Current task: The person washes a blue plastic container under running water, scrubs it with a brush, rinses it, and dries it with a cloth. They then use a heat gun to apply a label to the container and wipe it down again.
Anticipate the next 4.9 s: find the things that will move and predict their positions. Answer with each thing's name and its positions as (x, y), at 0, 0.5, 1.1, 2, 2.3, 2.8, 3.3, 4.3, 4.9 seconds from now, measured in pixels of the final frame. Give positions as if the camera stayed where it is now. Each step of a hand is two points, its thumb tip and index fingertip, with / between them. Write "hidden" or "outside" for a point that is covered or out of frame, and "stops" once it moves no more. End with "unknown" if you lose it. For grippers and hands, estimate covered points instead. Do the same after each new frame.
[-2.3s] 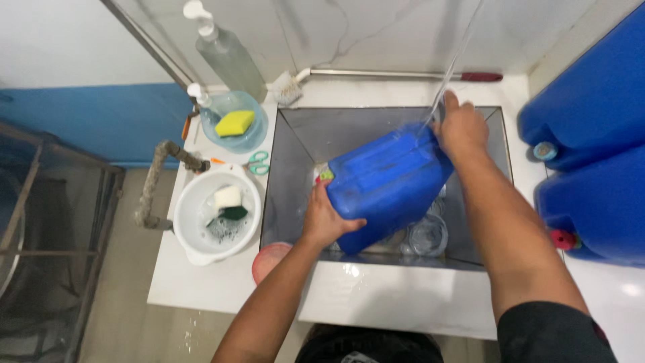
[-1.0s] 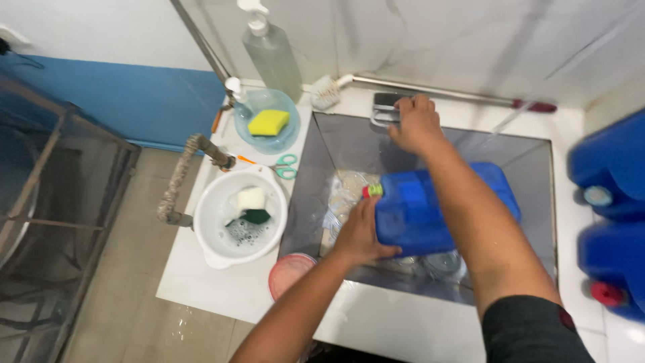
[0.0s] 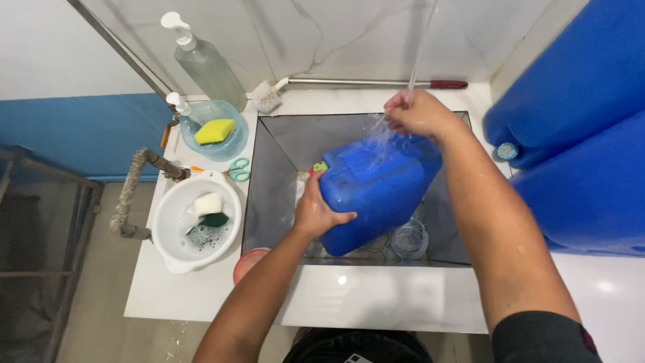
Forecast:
blue plastic water container with spigot: (381, 190) (367, 194) (387, 181) (413, 240) (364, 215) (309, 193) (251, 122) (353, 227) outside
left hand: (355, 215)/(322, 168) (318, 236)/(289, 169) (299, 189)/(294, 155) (286, 132)/(354, 135) (409, 182)/(392, 163) (251, 164)/(275, 121) (428, 216)/(428, 211) (433, 252)/(429, 232) unknown
right hand: (389, 112)/(389, 112) (431, 159)/(426, 174) (478, 246)/(468, 220) (553, 237)/(520, 201) (510, 147)/(471, 153) (389, 265)/(402, 201) (411, 171)/(406, 171) (441, 329)/(449, 308) outside

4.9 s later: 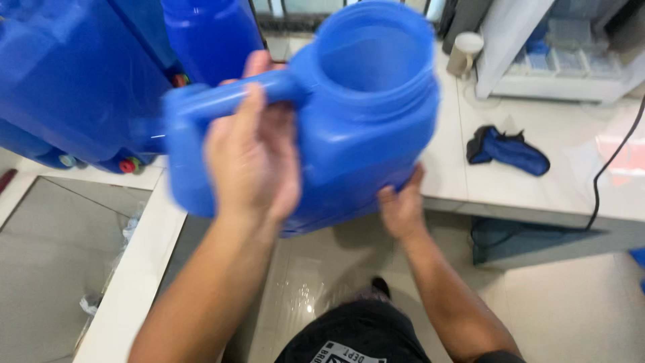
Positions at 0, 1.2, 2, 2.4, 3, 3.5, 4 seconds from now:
blue plastic water container with spigot: (322, 131) (398, 61) hidden hidden hidden hidden hidden
red screw-on lid: outside outside (53, 346) (9, 180) outside outside (5, 239)
left hand: (251, 87)/(258, 66) (375, 125)/(354, 109) (82, 330)/outside (6, 176)/outside outside outside outside
right hand: (383, 188)/(407, 154) (442, 118)/(436, 91) (281, 159)/(285, 149) (115, 200)/(109, 193) outside outside (3, 235)/(8, 225)

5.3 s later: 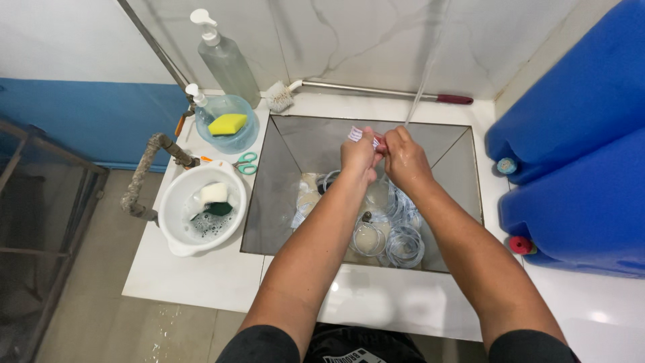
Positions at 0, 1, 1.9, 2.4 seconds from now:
red screw-on lid: (373, 144) (374, 106) (331, 107) (290, 144)
large printed plastic lid seal: (357, 134) (358, 102) (369, 117) hidden
left hand: (370, 129)/(376, 132) (380, 98)/(365, 112) (315, 100)/(319, 108) (285, 134)/(283, 120)
right hand: (385, 145)/(387, 144) (384, 124)/(390, 114) (379, 151)/(375, 150) (385, 125)/(382, 124)

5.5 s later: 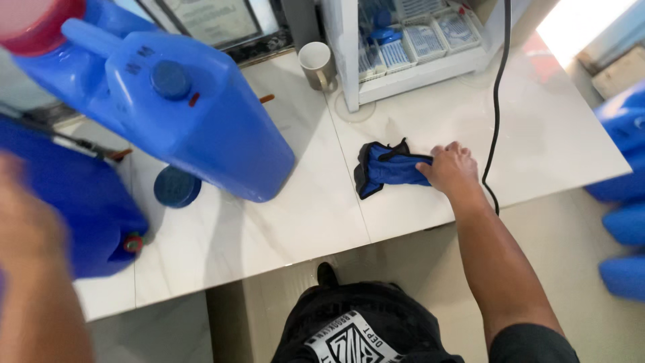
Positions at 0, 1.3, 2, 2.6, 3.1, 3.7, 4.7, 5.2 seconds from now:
blue plastic water container with spigot: (186, 111) (186, 111) (186, 111) (186, 111) (186, 111) (186, 111) (156, 81) (159, 85)
blue and black cloth: (391, 167) outside (71, 315) outside (16, 234) (286, 182) (412, 124) (412, 124)
left hand: (52, 159)/(33, 144) outside (92, 303)/(95, 293) outside outside outside (145, 104)/(146, 76) (178, 93)/(132, 54)
right hand: (418, 165)/(437, 155) (130, 354)/(120, 337) (86, 325)/(80, 313) outside (6, 248)/outside (293, 166)/(290, 147) (403, 51)/(403, 46) (430, 49)/(429, 50)

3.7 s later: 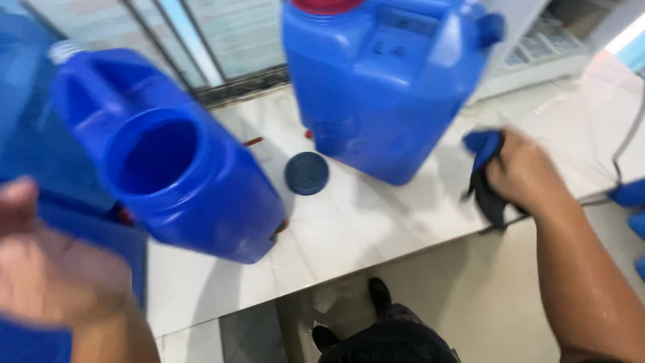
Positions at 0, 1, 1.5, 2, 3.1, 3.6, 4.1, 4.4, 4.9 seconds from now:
blue plastic water container with spigot: (383, 81) (426, 72) (462, 75) outside stops
blue and black cloth: (488, 173) (568, 113) stops
small printed shrink seal label: hidden hidden (538, 43) (529, 48) (529, 81) (458, 68) (444, 49) (469, 41) (473, 45)
left hand: (44, 235)/(35, 191) (444, 96)/(459, 67) (456, 85)/(450, 45) (565, 64)/(542, 20) (510, 90)/(498, 85) (448, 70)/(420, 69) (427, 49)/(411, 54) (447, 55)/(441, 46) (447, 78)/(455, 8)
right hand: (491, 157)/(483, 139) (522, 48)/(519, 44) (544, 46)/(542, 47) (542, 47)/(520, 44) (522, 87)/(500, 79) outside outside outside (635, 40)/(610, 31)

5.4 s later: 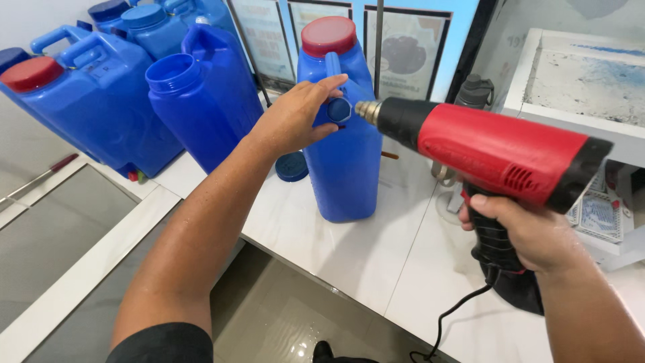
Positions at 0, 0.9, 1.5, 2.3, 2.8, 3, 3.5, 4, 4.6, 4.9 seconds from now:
blue plastic water container with spigot: (341, 136) (341, 136) (353, 129) (314, 144) (335, 178) (316, 145) (288, 95) (311, 82) (334, 116) (348, 148)
red screw-on lid: (329, 35) (329, 35) (329, 35) (350, 59) (327, 163) (354, 188) (392, 181) (427, 210) (414, 182) (408, 171)
small printed shrink seal label: (339, 110) (339, 110) (291, 128) (227, 151) (346, 70) (294, 50) (352, 151) (370, 155) (312, 26) (334, 46)
red and black heat gun: (494, 156) (493, 162) outside (609, 93) stops
left hand: (333, 131)/(345, 75) (328, 147)/(332, 77) (348, 117)/(340, 92) (284, 122)/(297, 93) (329, 90)/(332, 96) (328, 109)/(337, 97) (383, 188)/(386, 174) (366, 161)/(372, 146) (342, 65)/(339, 67) (298, 83)/(297, 74)
right hand: (476, 199)/(470, 189) (475, 208)/(468, 194) (625, 98)/(624, 98) (515, 199)/(523, 177) (360, 246)/(390, 165) (393, 224)/(401, 174) (394, 167)/(398, 152) (409, 233)/(444, 182) (411, 180)/(414, 172) (407, 167)/(411, 163)

